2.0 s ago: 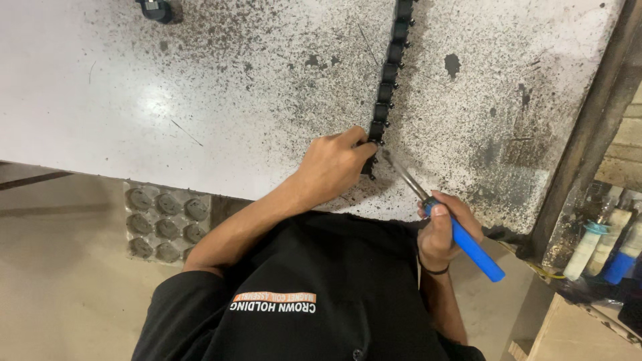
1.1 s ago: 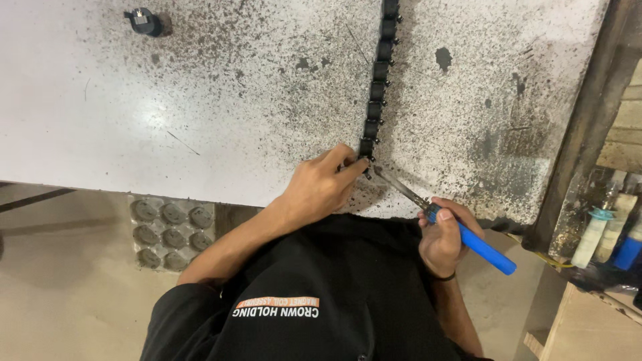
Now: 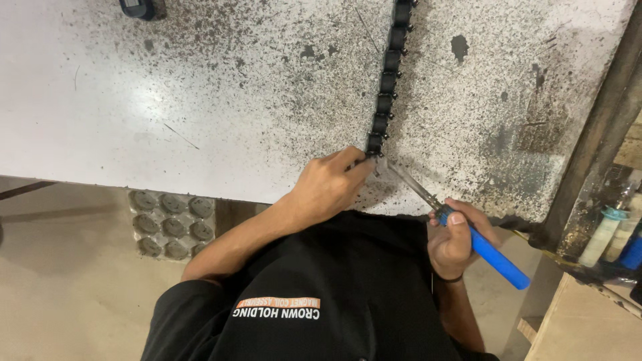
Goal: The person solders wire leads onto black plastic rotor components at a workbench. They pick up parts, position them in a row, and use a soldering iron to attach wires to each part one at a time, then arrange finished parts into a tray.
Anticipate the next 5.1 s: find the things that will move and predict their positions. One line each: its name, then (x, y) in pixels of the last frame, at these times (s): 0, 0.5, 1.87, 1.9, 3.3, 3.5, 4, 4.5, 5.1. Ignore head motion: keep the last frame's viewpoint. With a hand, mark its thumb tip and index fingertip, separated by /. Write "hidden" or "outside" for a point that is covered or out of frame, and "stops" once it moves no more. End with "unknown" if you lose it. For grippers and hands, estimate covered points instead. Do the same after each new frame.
blue-handled soldering iron: (460, 227) (457, 225) outside outside hidden hidden hidden outside outside
black plastic rotor: (136, 7) (136, 7) (136, 7) (136, 7) outside outside outside (490, 51) (498, 65)
black plastic rotor: hidden hidden outside outside outside outside outside (494, 34) (526, 61)
black plastic rotor: hidden hidden hidden hidden hidden outside outside outside (343, 28)
thin solder wire: hidden hidden (176, 174) (176, 174) hidden hidden hidden hidden (278, 161)
right hand: (453, 218)/(449, 203) (454, 217)/(449, 203) outside outside outside outside (212, 1)/outside (480, 37)/(502, 2) (447, 77)/(444, 49)

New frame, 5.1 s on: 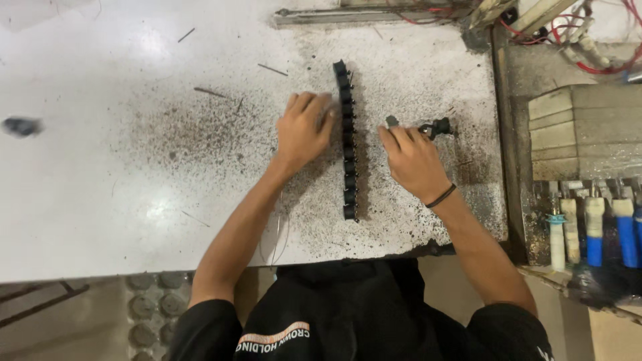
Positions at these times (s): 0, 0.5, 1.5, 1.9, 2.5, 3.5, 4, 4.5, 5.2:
white soldering iron with teal collar: (556, 231) (556, 231) (556, 231) (556, 231) (556, 231) (556, 231) (556, 231) (556, 231) (538, 261)
black plastic rotor: (426, 131) (426, 131) (376, 148) (378, 148) (379, 147) (373, 153) stops
black plastic rotor: (442, 126) (442, 126) (432, 130) (394, 172) (377, 163) stops
black plastic rotor: (314, 126) (371, 135) (374, 134) hidden hidden (374, 142) stops
black plastic rotor: (21, 126) (21, 126) (21, 126) (21, 126) (21, 126) (378, 179) stops
thin solder wire: (280, 233) (280, 233) hidden hidden hidden hidden hidden (376, 295) (400, 272)
left hand: (326, 110)/(325, 97) (306, 102)/(298, 81) (372, 143)/(374, 130) (373, 154)/(378, 130) (372, 155)/(379, 127) (372, 171)/(377, 129) (383, 170)/(390, 126) (407, 310)/(421, 312) (430, 275)/(440, 275)
right hand: (395, 145)/(386, 128) (382, 143)/(369, 125) (431, 143)/(422, 129) (390, 182)/(395, 168) (391, 121)/(392, 120) (380, 187)/(386, 187) (451, 316)/(399, 285) unknown

